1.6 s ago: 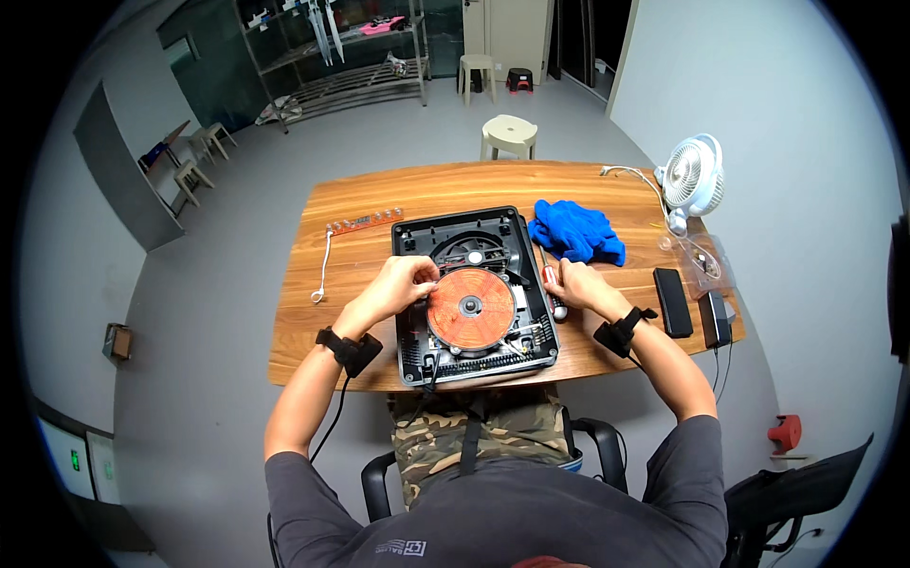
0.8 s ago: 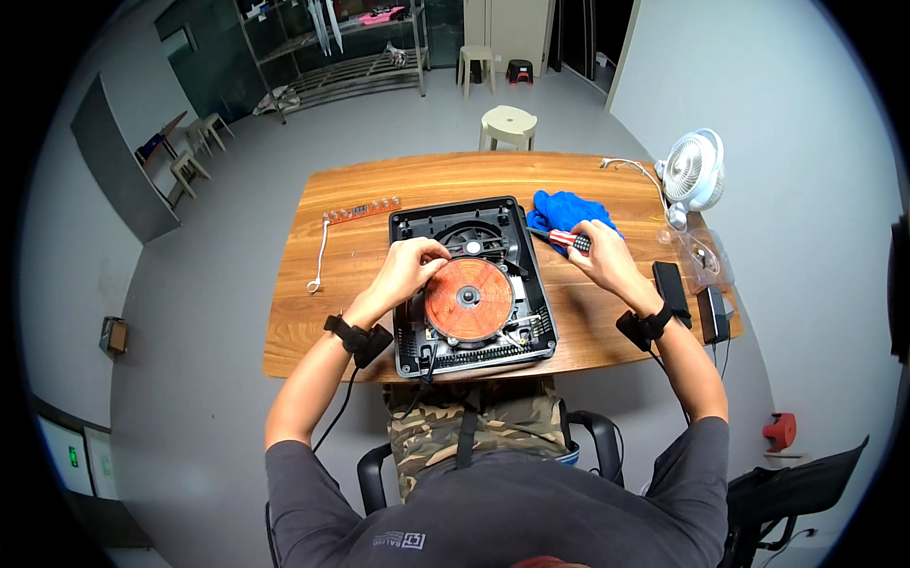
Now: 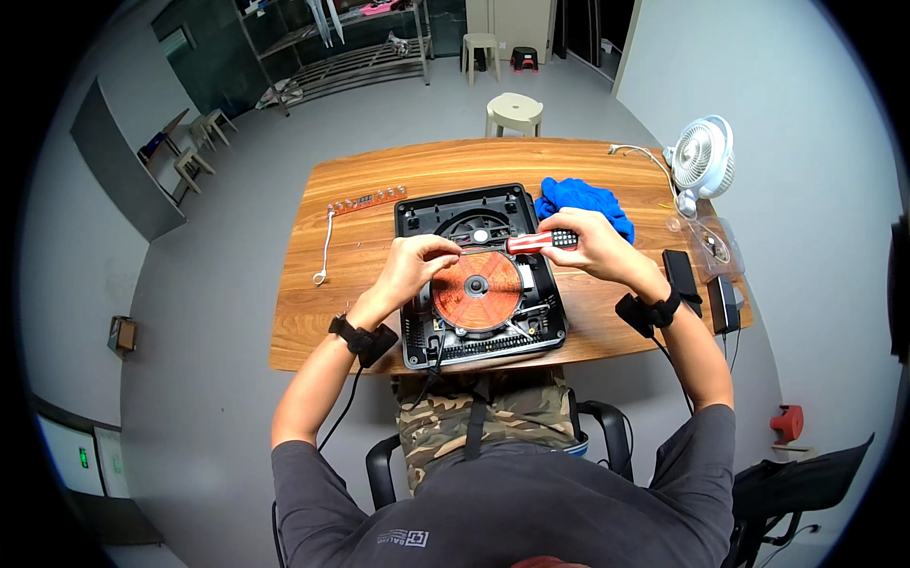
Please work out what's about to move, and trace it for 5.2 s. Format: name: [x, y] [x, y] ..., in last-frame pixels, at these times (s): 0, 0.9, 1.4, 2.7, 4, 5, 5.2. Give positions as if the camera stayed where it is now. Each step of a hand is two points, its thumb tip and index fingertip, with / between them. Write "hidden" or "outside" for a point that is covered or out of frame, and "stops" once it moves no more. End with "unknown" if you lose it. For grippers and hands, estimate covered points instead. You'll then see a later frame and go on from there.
red-handled screwdriver: [526, 243] [520, 224] [540, 203] [520, 205] [518, 194] stops
left hand: [454, 257]/[457, 249] [465, 256]/[468, 243] [492, 261]/[491, 241] stops
right hand: [546, 251]/[544, 232] [535, 218]/[542, 206] [541, 198]/[551, 178] [509, 181]/[535, 180] [505, 162]/[524, 162] [510, 169]/[533, 171] [508, 166]/[532, 162]

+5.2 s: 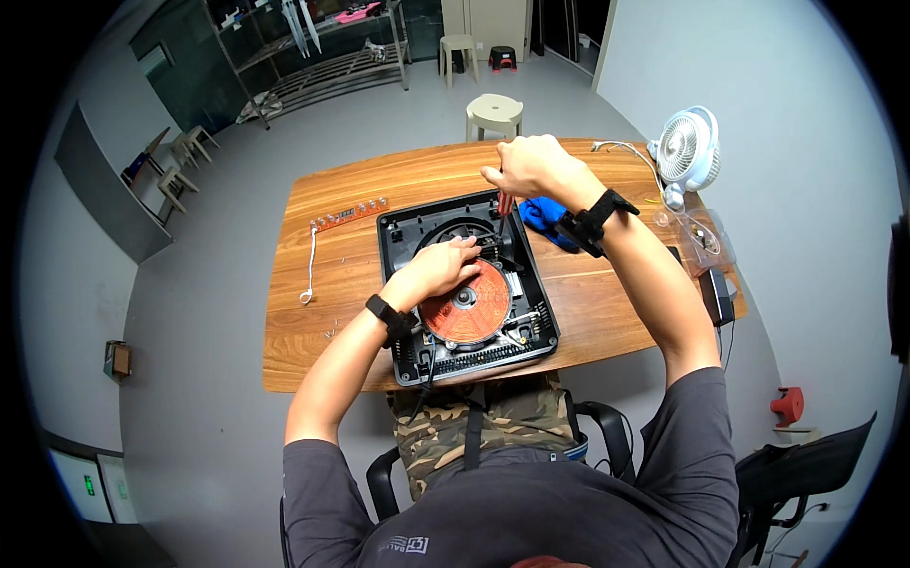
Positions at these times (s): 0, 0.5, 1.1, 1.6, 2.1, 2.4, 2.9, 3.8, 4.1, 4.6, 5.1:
right hand: [491, 172]/[515, 167] [494, 174]/[508, 164] [503, 176]/[509, 159] [491, 175]/[513, 168] [491, 179]/[505, 163] [490, 182]/[504, 164] [490, 177]/[517, 177] [505, 185]/[509, 168] [493, 186]/[514, 184] [487, 185]/[493, 170] [495, 188]/[494, 171]

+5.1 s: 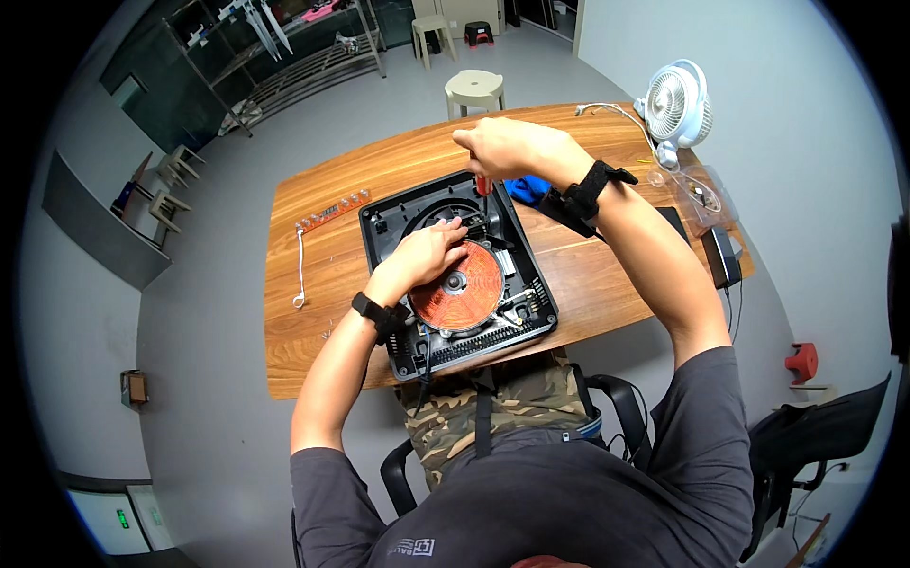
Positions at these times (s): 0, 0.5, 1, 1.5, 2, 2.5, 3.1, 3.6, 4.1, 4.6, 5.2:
red-handled screwdriver: [483, 185] [484, 186] [486, 185] [483, 185] [481, 186] [482, 188] [467, 173] [420, 208] [420, 207] [423, 208] [427, 204]
right hand: [472, 165]/[469, 148] [478, 169]/[484, 160] [477, 164]/[494, 158] [471, 167]/[488, 155] [466, 168]/[483, 156] [469, 170]/[485, 160] [452, 154]/[469, 139] [427, 197]/[438, 179] [426, 198]/[436, 180] [429, 191]/[439, 176] [428, 188]/[443, 171]

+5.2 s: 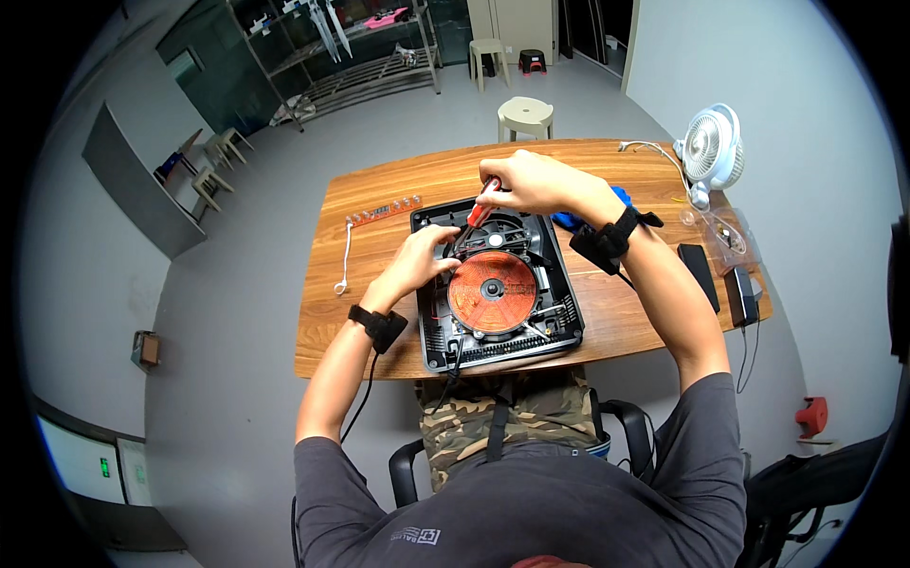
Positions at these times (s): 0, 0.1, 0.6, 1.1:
right hand: [482, 199]/[496, 186] [481, 196]/[494, 182] [464, 206]/[477, 190] [458, 209]/[471, 193]

